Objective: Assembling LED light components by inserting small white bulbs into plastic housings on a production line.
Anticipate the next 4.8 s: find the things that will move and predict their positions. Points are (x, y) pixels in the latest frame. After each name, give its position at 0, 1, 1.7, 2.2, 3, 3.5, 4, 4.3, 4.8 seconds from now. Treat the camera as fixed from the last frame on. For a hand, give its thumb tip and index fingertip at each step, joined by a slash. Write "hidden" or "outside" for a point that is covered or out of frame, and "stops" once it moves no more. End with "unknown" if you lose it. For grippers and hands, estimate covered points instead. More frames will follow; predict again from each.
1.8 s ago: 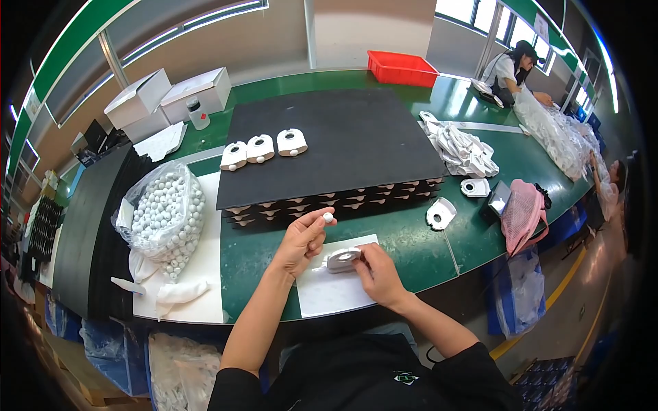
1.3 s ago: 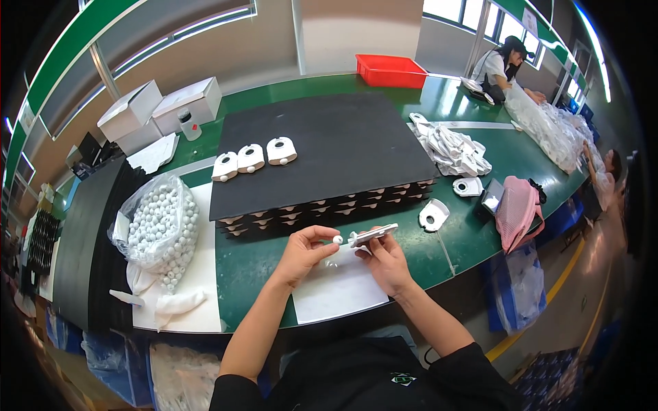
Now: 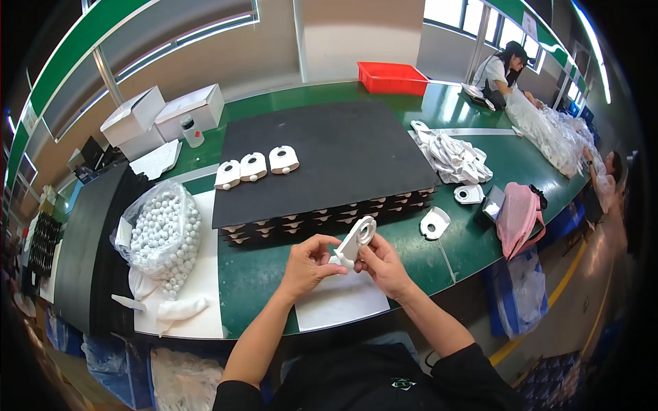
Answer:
white plastic housing: (356, 240) (310, 154) stops
white plastic housing: (435, 223) (435, 223) (437, 233) (351, 263) (338, 277) (374, 245) (374, 245) (374, 245) (360, 251)
small white bulb: (335, 261) (314, 165) stops
small white bulb: hidden hidden (322, 237) (321, 234) (324, 236) (341, 252) (346, 254) (345, 255) (340, 266)
left hand: (347, 267)/(340, 246) (322, 237)/(325, 232) (320, 235)/(324, 229) (318, 234)/(323, 231) (323, 240)/(325, 229) (342, 261)/(341, 248) (346, 263)/(349, 251) (344, 264)/(347, 252) (347, 279)/(345, 262)
right hand: (363, 247)/(355, 238) (367, 160)/(363, 153) (448, 245)/(440, 237) (365, 268)/(360, 260) (354, 276)/(353, 268) (375, 249)/(368, 243) (373, 249)/(369, 243) (373, 250)/(369, 244) (365, 259)/(360, 247)

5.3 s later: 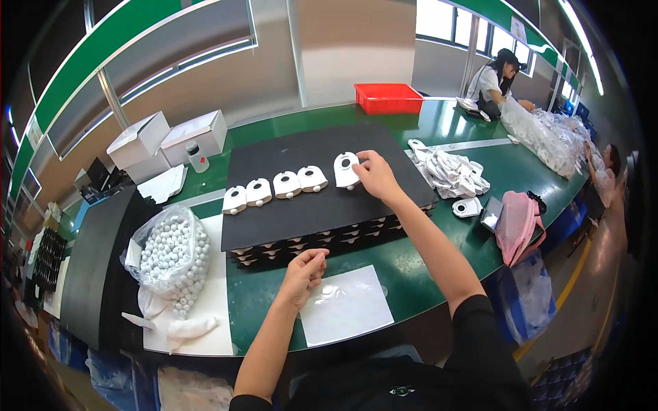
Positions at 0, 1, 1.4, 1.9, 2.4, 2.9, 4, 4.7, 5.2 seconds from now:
white plastic housing: (347, 170) (334, 175) stops
white plastic housing: (467, 208) (462, 208) (434, 239) (346, 281) (346, 286) (366, 270) (356, 263) (356, 168) (356, 167)
small white bulb: hidden (322, 262) (316, 260) (323, 256) (321, 253) (330, 258) (337, 280) hidden hidden
left hand: (325, 258)/(328, 254) (322, 262)/(323, 253) (310, 254)/(319, 258) (321, 258)/(323, 251) (318, 256)/(322, 250) (328, 260)/(334, 255) (348, 293)/(342, 279) (329, 258)/(330, 249) (327, 256)/(329, 251)
right hand: (353, 169)/(356, 162) (470, 215)/(463, 201) (428, 266)/(436, 233) (357, 287)/(354, 282) (357, 291)/(357, 285) (365, 278)/(361, 270) (362, 270)/(356, 262) (352, 171)/(355, 160) (356, 172)/(356, 158)

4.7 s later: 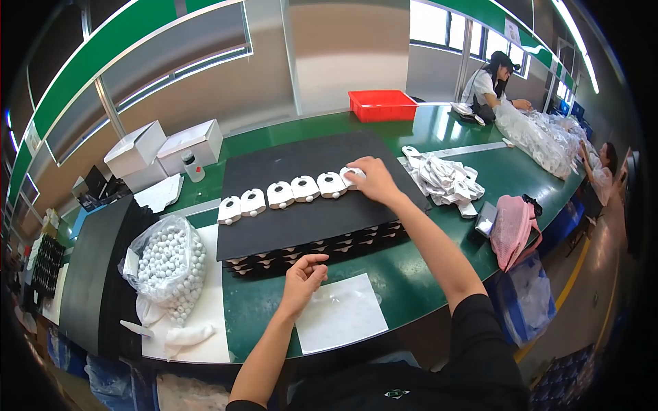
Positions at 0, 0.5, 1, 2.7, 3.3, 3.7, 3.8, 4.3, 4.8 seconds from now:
white plastic housing: hidden hidden hidden (426, 249) (346, 292) (336, 296) (336, 296) (334, 299) (371, 262)
small white bulb: hidden hidden hidden (125, 246) (328, 255) (325, 257) (325, 257) (326, 257) (345, 272)
left hand: (325, 267)/(326, 257) (323, 265)/(325, 259) (318, 262)/(322, 257) (123, 231)/(130, 230) (322, 250)/(330, 258) (319, 257)/(325, 254) (321, 258)/(325, 256) (323, 260)/(327, 252) (345, 276)/(347, 264)
right hand: (349, 179)/(352, 168) (352, 180)/(352, 166) (436, 178)/(441, 166) (437, 248)/(444, 232) (365, 295)/(361, 287) (354, 297)/(353, 292) (355, 296)/(354, 291) (352, 299)/(350, 293) (375, 268)/(371, 261)

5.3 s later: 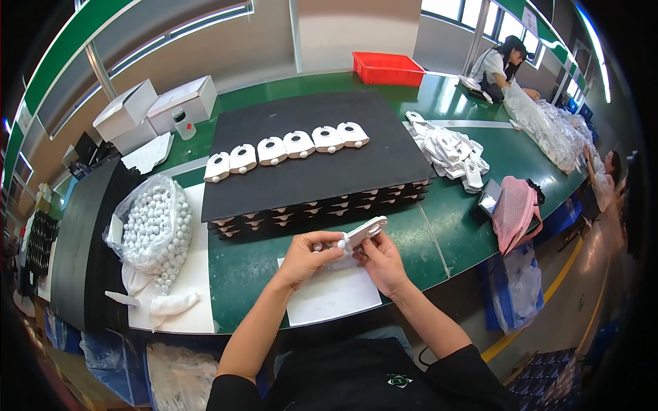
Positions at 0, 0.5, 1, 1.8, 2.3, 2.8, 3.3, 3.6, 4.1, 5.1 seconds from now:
white plastic housing: (364, 232) (354, 182) (375, 133) stops
white plastic housing: hidden hidden hidden (454, 144) (334, 257) (334, 264) (362, 240) (368, 234) (368, 234) (404, 128)
small white bulb: (341, 245) hidden hidden (386, 143) stops
small white bulb: hidden hidden (309, 237) (316, 222) (315, 215) (318, 219) (327, 228) (339, 242) (341, 246) hidden
left hand: (345, 253)/(344, 237) (331, 242)/(331, 226) (312, 231)/(318, 221) (311, 220)/(319, 213) (308, 219)/(316, 214) (313, 226)/(317, 215) (328, 238)/(326, 222) (341, 250)/(340, 243) (342, 253)/(341, 248) (209, 180)/(195, 173)
right hand: (367, 237)/(362, 229) (369, 190)/(368, 173) (387, 128)/(386, 128) (463, 152)/(462, 150) (350, 261)/(348, 254) (350, 265)/(349, 259) (362, 246)/(358, 237) (370, 238)/(363, 227) (370, 238)/(364, 229) (411, 123)/(413, 121)

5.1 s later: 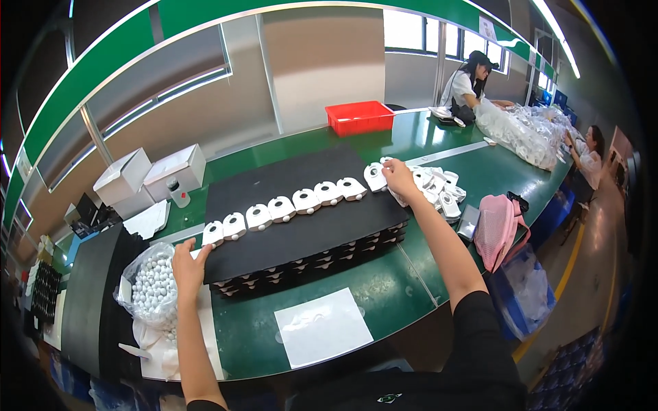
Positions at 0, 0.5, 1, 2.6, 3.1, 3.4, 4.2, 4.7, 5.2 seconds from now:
white plastic housing: hidden hidden hidden hidden hidden (443, 190) (322, 309) (324, 310) (345, 290)
small white bulb: hidden hidden hidden (290, 281) (298, 280) (297, 275) (296, 273) (303, 278) (311, 286)
left hand: (206, 246)/(194, 240) (208, 241)/(207, 240) (205, 236)/(207, 240) (286, 272)/(294, 272) (295, 271)/(307, 273) (300, 274)/(303, 274) (293, 275)/(301, 270) (299, 281)/(303, 270) (312, 290)/(311, 284)
right hand: (384, 170)/(386, 167) (381, 179)/(381, 177) (383, 182)/(379, 173) (487, 245)/(490, 229) (444, 211)/(456, 191) (443, 209)/(456, 188) (339, 309)/(336, 303) (340, 309)/(339, 304) (349, 295)/(346, 288)

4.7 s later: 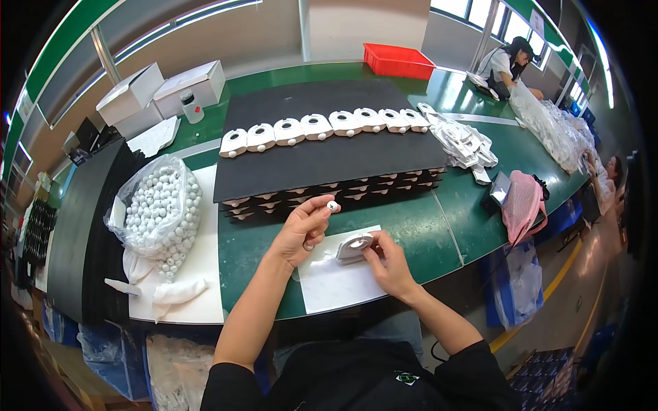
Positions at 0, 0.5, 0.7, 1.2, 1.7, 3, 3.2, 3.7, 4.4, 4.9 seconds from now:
white plastic housing: (354, 248) (381, 228) (385, 222) (378, 223) (338, 193) (234, 175) stops
small white bulb: (333, 207) (342, 217) (351, 229) (356, 236) hidden (234, 191) stops
small white bulb: hidden hidden hidden hidden hidden hidden (302, 220) (304, 220) (317, 219) (326, 218)
left hand: (328, 210)/(332, 199) (342, 223)/(340, 216) (352, 234)/(348, 225) (359, 242)/(353, 234) (344, 227)/(330, 209) (311, 194)/(326, 197) (299, 191)/(319, 194) (298, 191)/(318, 195) (319, 219)/(324, 207) (325, 205)/(335, 215)
right hand: (365, 250)/(365, 244) (379, 235)/(377, 227) (384, 227)/(380, 220) (381, 228)/(376, 221) (353, 197)/(347, 181) (439, 160)/(438, 126) (444, 178)/(434, 137) (443, 176)/(433, 137) (470, 167)/(469, 156) (473, 207)/(469, 206)

